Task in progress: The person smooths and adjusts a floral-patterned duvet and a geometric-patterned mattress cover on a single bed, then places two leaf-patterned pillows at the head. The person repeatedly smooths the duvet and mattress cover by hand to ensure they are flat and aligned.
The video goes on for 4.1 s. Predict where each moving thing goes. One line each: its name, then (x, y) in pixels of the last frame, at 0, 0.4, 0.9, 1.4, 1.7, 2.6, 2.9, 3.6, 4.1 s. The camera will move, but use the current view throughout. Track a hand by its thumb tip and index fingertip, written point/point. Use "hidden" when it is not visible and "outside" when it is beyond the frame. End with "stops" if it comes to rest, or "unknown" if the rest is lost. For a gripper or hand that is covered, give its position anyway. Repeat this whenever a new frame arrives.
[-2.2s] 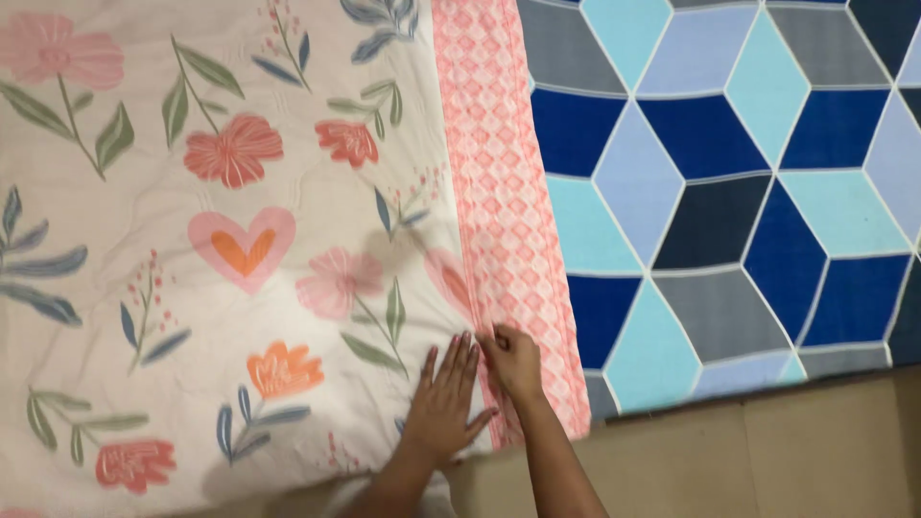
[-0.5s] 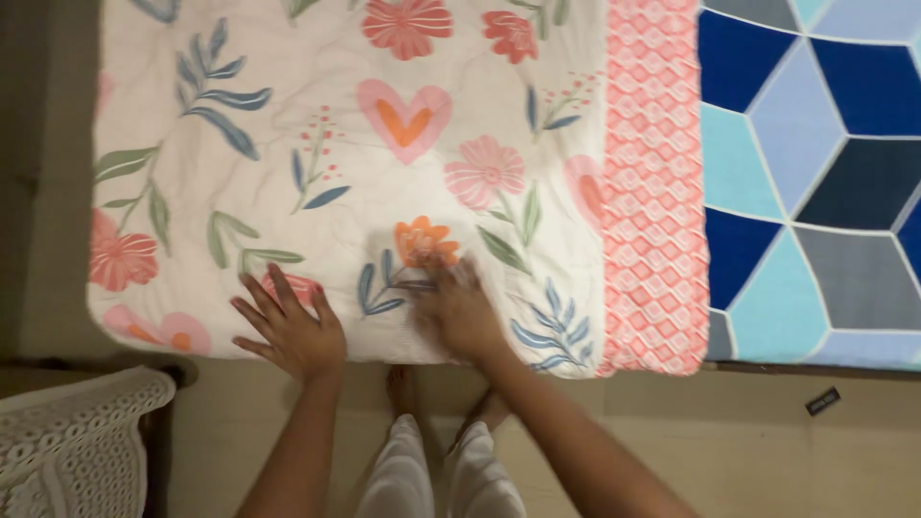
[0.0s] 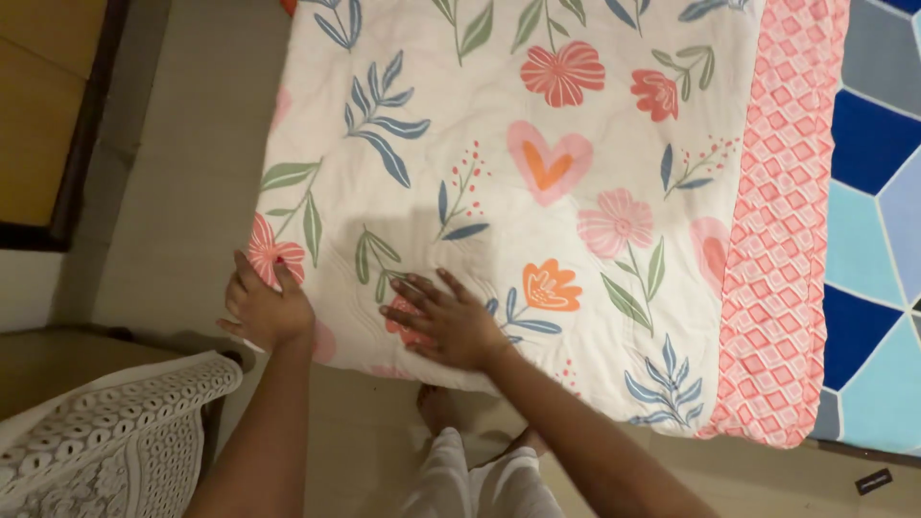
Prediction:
floral duvet with pink border: (547, 164) (559, 149) (524, 135) (510, 162) stops
left hand: (278, 265)/(237, 258) (253, 250)/(250, 253) (216, 245)/(201, 234) (360, 282)/(344, 240) (413, 295)/(412, 260) (413, 176)/(405, 135) (423, 134)/(407, 86) (528, 56)/(520, 12) (470, 16)/outside
right hand: (412, 340)/(392, 303) (314, 299)/(301, 252) (383, 270)/(377, 216) (535, 320)/(559, 292) (480, 316)/(486, 288) (600, 213)/(620, 178) (582, 165)/(606, 135) (576, 78)/(589, 35) (672, 51)/(690, 25)

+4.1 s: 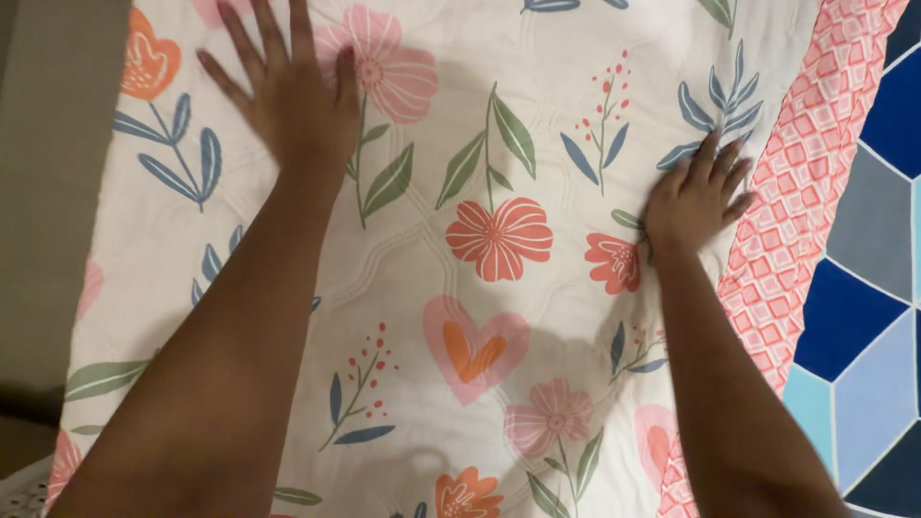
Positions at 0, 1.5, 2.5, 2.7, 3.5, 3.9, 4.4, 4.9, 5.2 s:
left hand: (364, 52)/outside (210, 390)/(170, 327) outside outside outside outside outside/(877, 486) (878, 502)/(896, 465) (875, 501)/(893, 464)
right hand: (670, 162)/(705, 130) (448, 455)/(502, 439) outside outside outside outside outside outside outside

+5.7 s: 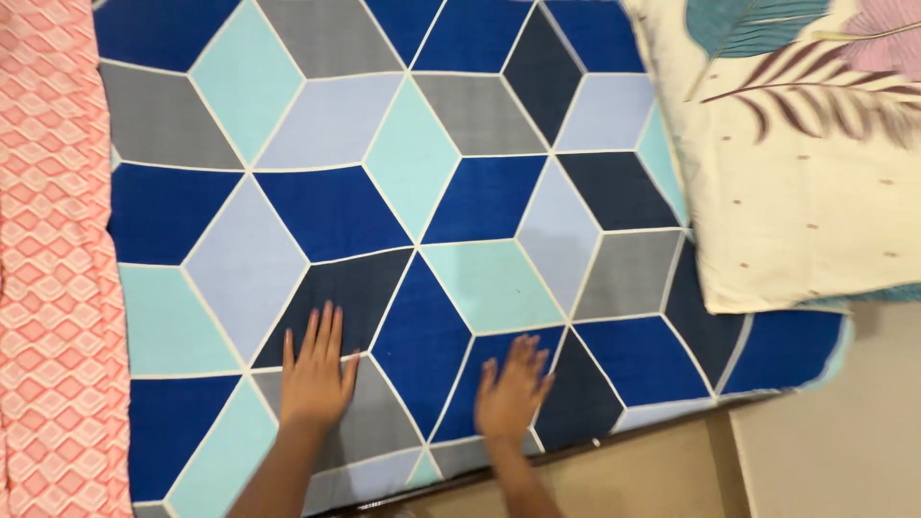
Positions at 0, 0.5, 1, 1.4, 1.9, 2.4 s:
left hand: (351, 355)/(331, 311) outside outside unknown
right hand: (485, 366)/(518, 341) outside outside unknown

